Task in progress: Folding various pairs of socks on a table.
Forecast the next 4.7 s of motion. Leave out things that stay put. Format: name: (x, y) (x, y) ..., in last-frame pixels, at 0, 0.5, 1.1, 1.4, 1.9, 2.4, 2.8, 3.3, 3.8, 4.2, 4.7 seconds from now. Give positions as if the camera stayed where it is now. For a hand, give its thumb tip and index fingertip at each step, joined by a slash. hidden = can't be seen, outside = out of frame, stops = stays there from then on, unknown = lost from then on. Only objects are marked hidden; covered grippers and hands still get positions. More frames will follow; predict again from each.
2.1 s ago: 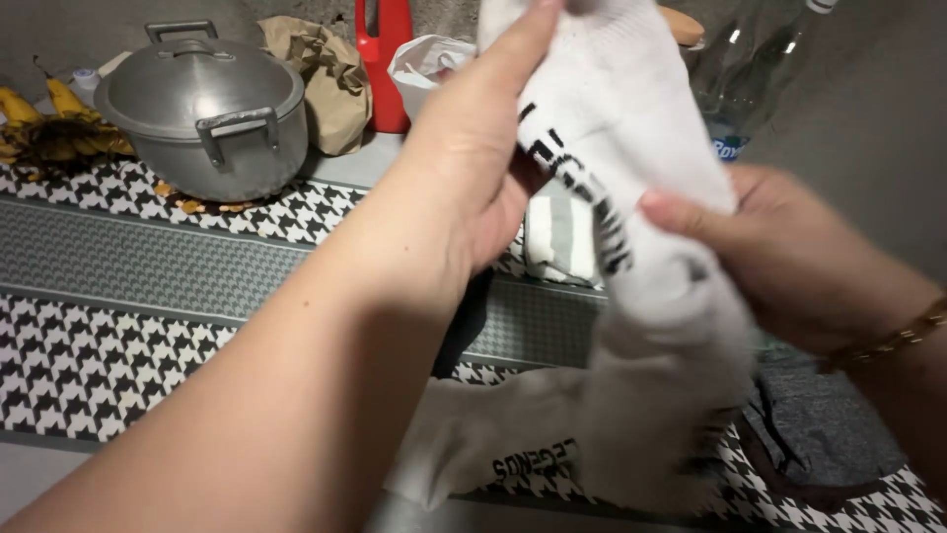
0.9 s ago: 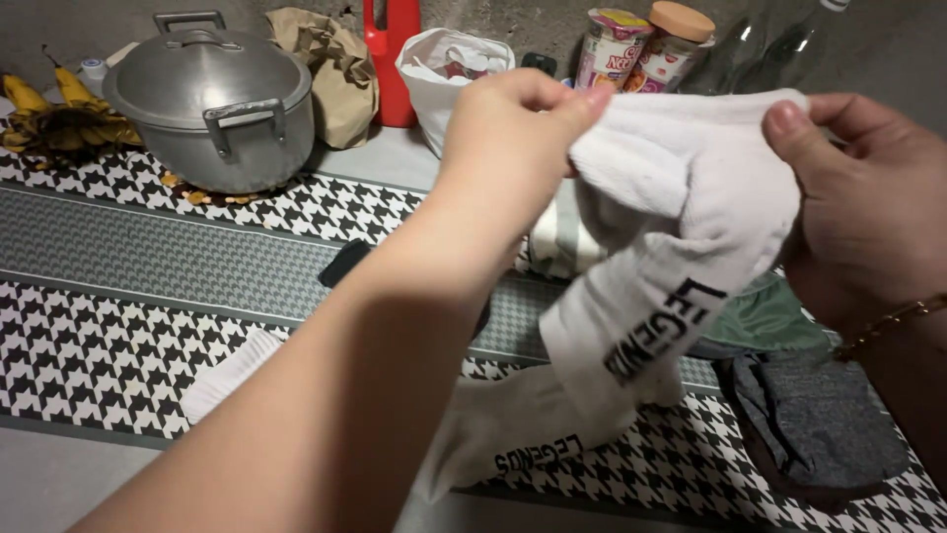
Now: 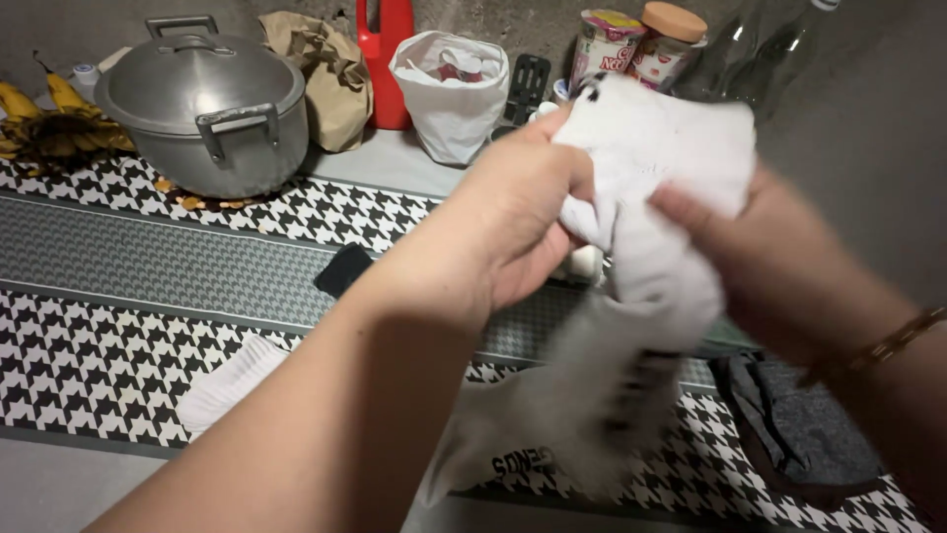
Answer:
white LEGENDS sock: (651, 252) (654, 289) (518, 288) (512, 262) (482, 352) (477, 408) (445, 361) (503, 318) (464, 249) (427, 201) (472, 185)
white LEGENDS sock: (488, 429) (488, 429) (488, 429) (488, 429) (488, 429) (488, 429) (357, 420) (280, 277) (277, 113) (283, 163) (289, 226)
left hand: (596, 182)/(629, 110) (563, 158)/(614, 166) (358, 134)/(403, 139) (309, 167)/(345, 154) (226, 281)/(254, 279) (432, 293)/(446, 265) (237, 400)/(198, 427) (300, 108)/(309, 100) outside outside outside
right hand: (666, 195)/(644, 172) (669, 224)/(629, 219) (618, 362)/(615, 349) (680, 277)/(654, 268) (671, 348)/(684, 346) (495, 277)/(505, 221) (442, 253)/(432, 240) (571, 158)/(551, 154) (544, 65)/(524, 46) outside outside

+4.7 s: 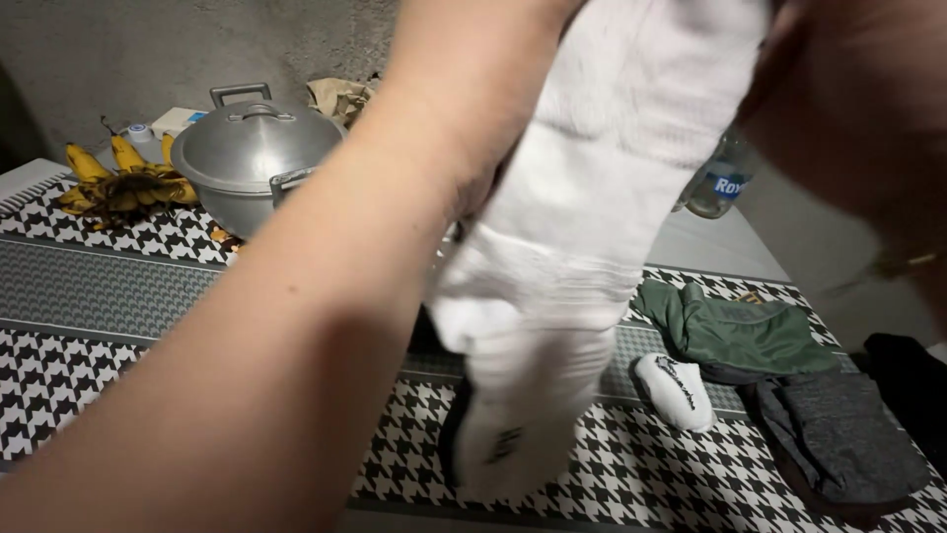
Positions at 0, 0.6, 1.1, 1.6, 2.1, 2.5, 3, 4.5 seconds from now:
white LEGENDS sock: (570, 244) (568, 311) (547, 333) (569, 336) (562, 331) (576, 322) (555, 309) (572, 285)
white LEGENDS sock: (481, 292) (488, 344) (564, 186) (611, 164) (579, 191) (587, 192) (584, 220) (625, 185)
left hand: outside (540, 163)/(579, 158) (554, 206)/(554, 162) (546, 197)/(579, 214) (561, 181)/(571, 175) (563, 245)/(586, 260) (547, 199)/(572, 214) (539, 241)/(595, 287)
right hand: outside (624, 174)/(607, 132) (613, 224)/(596, 203) (623, 188)/(633, 151) (637, 196)/(608, 175) (613, 208)/(605, 180) (602, 254)/(590, 198) (628, 207)/(644, 168)

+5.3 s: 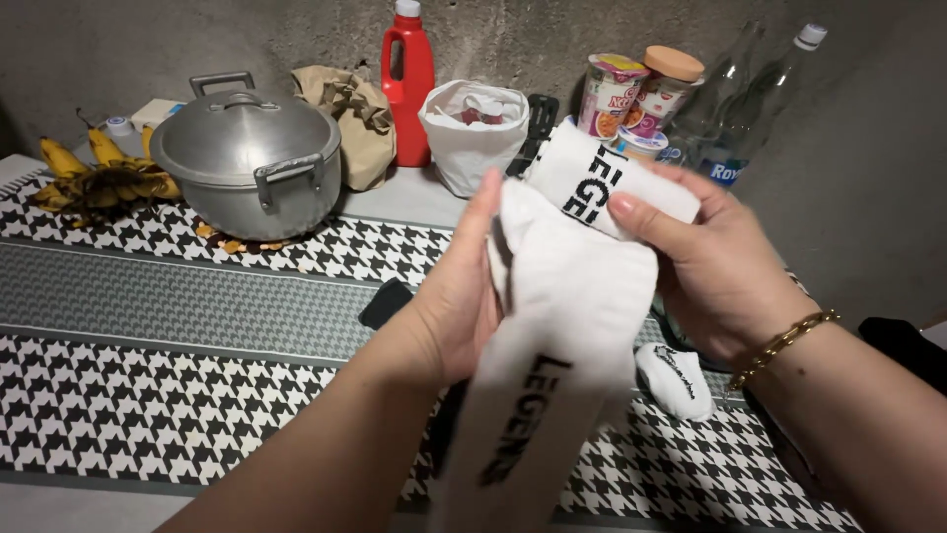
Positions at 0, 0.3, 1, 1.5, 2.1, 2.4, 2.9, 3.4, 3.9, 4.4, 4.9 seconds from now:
white LEGENDS sock: (570, 289) (568, 298) (577, 288) (564, 280) (561, 310) (567, 288) (589, 282) (569, 287) (575, 314) (596, 372) (605, 384)
white LEGENDS sock: (607, 185) (590, 213) (596, 211) (579, 232) (591, 273) (604, 251) (596, 267) (573, 279) (575, 314) (596, 372) (605, 384)
left hand: (487, 174)/(583, 212) (532, 166)/(591, 203) (575, 288)/(589, 287) (548, 281)/(571, 284) (548, 292)/(560, 299) (500, 246)/(540, 270) (556, 258)/(572, 262) (523, 260)/(542, 265) (515, 266)/(556, 264) (539, 287)/(581, 301) (555, 272)/(591, 296)
right hand: (619, 202)/(615, 172) (600, 243)/(604, 185) (631, 210)/(612, 199) (602, 272)/(601, 227) (592, 280)/(569, 240) (601, 265)/(603, 207) (612, 267)/(606, 208) (588, 324)/(592, 224) (624, 302)/(603, 255) (650, 366)/(582, 330) (647, 360)/(582, 360)

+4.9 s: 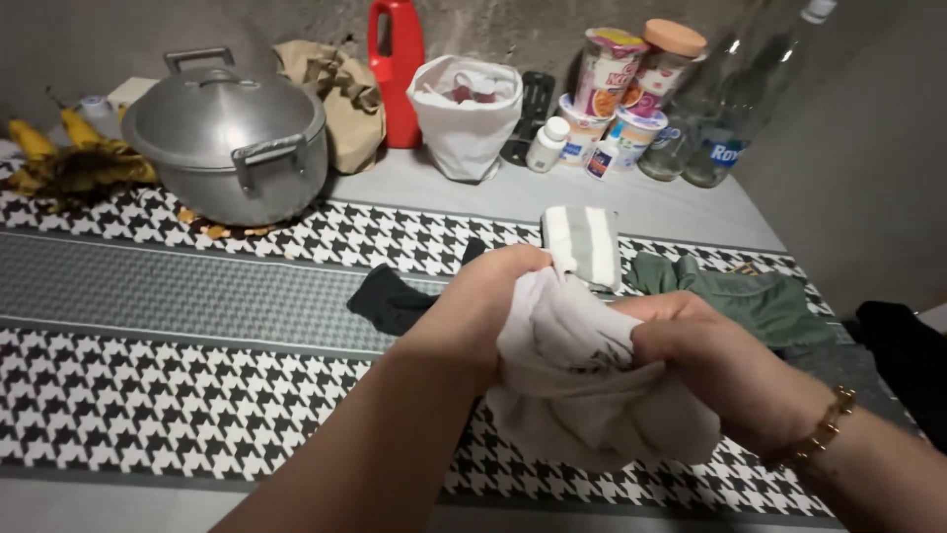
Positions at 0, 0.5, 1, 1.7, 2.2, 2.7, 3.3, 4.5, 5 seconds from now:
white LEGENDS sock: (592, 378) (586, 363) (594, 334) (622, 279) (627, 286) (643, 247) (627, 284) (618, 270) (589, 260)
white LEGENDS sock: (592, 378) (586, 363) (594, 334) (622, 279) (627, 286) (643, 247) (627, 284) (618, 270) (589, 260)
left hand: (542, 261)/(579, 285) (555, 227)/(577, 253) (532, 225)/(559, 238) (573, 264)/(555, 231) (594, 328)/(582, 278) (612, 304)/(630, 285) (568, 312)/(602, 289) (551, 253)/(598, 252) (534, 293)/(563, 269)
right hand: (634, 353)/(569, 352) (607, 349)/(578, 363) (631, 310)/(598, 324) (682, 233)/(660, 223) (691, 229)/(669, 214) (723, 192)/(696, 178) (629, 272)/(583, 267) (610, 261)/(583, 265) (622, 286)/(601, 272)

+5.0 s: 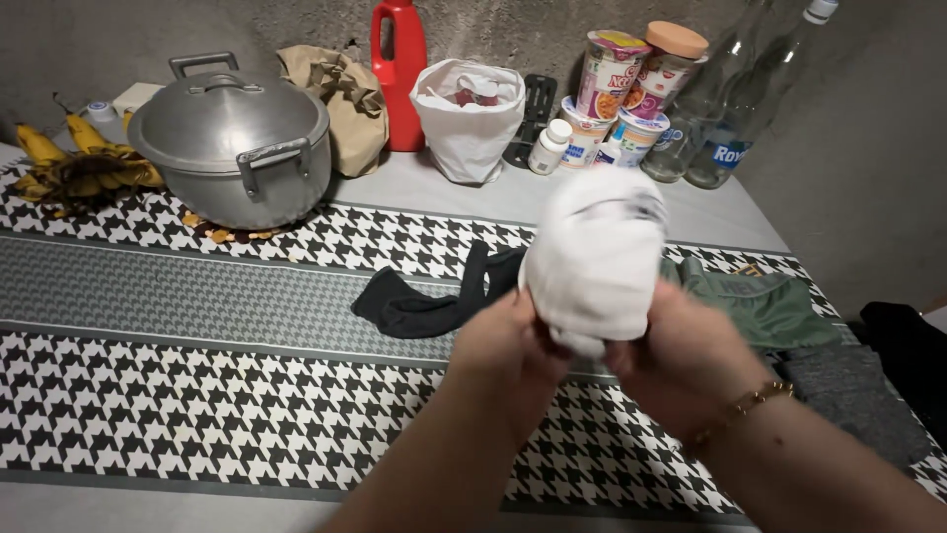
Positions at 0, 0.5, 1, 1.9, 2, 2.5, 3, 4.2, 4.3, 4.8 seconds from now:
white LEGENDS sock: (595, 264) (632, 380) (719, 394) (629, 335) (634, 331) stops
white LEGENDS sock: (595, 264) (632, 380) (719, 394) (629, 335) (634, 331) stops
long black sock: (503, 274) (503, 274) (503, 274) (503, 274) (514, 335) (601, 300) (561, 365) (601, 379) (585, 398) (597, 406)
left hand: (539, 296)/(567, 272) (605, 324)/(608, 351) (662, 371)/(668, 389) (491, 364)/(466, 325) (484, 370)/(454, 345) (601, 247)/(558, 182) (485, 318)/(494, 330) (531, 347)/(523, 325) (521, 326)/(512, 305) (558, 369)/(582, 387)
right hand: (627, 289)/(606, 275) (661, 383)/(641, 362) (759, 362)/(716, 366) (652, 320)/(647, 298) (656, 310)/(661, 282) (622, 198)/(592, 184) (622, 316)/(610, 312) (623, 315)/(595, 303) (594, 362)/(589, 355) (599, 359)/(585, 354)

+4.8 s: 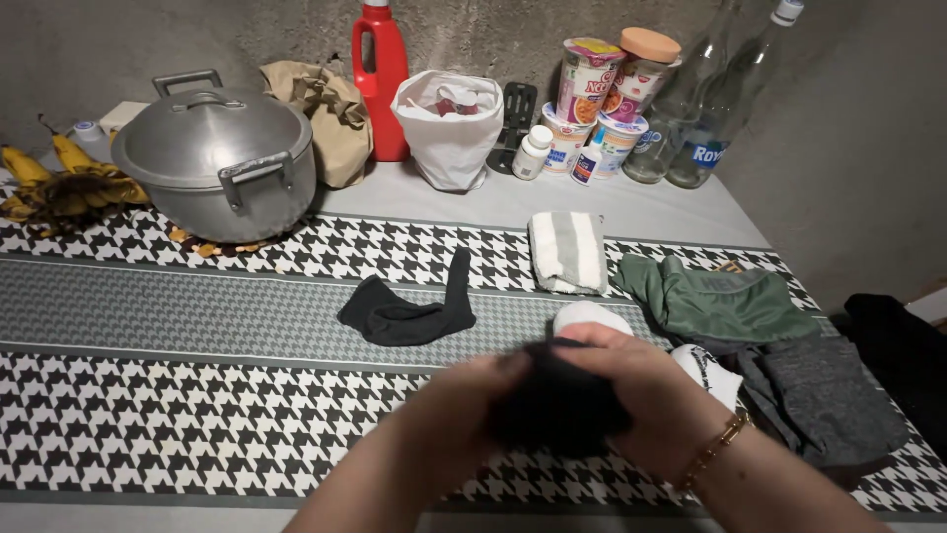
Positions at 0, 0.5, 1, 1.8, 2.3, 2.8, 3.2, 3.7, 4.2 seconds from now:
long black sock: (558, 400) (567, 376) (549, 402) (595, 381) (574, 365) (597, 368) (573, 370) (586, 354) (585, 368)
left hand: (530, 367)/(555, 384) (615, 393)/(620, 390) (510, 346)/(499, 324) (593, 397)/(585, 398) (544, 315)/(562, 321) (581, 379)/(574, 365) (542, 333)/(555, 340) (541, 346)/(540, 346) (590, 300)/(620, 327)
right hand: (570, 357)/(557, 352) (603, 362)/(595, 337) (556, 354)/(532, 346) (583, 350)/(593, 346) (551, 352)/(535, 338) (613, 348)/(587, 322) (560, 358)/(550, 338) (614, 337)/(568, 295) (608, 333)/(603, 279)

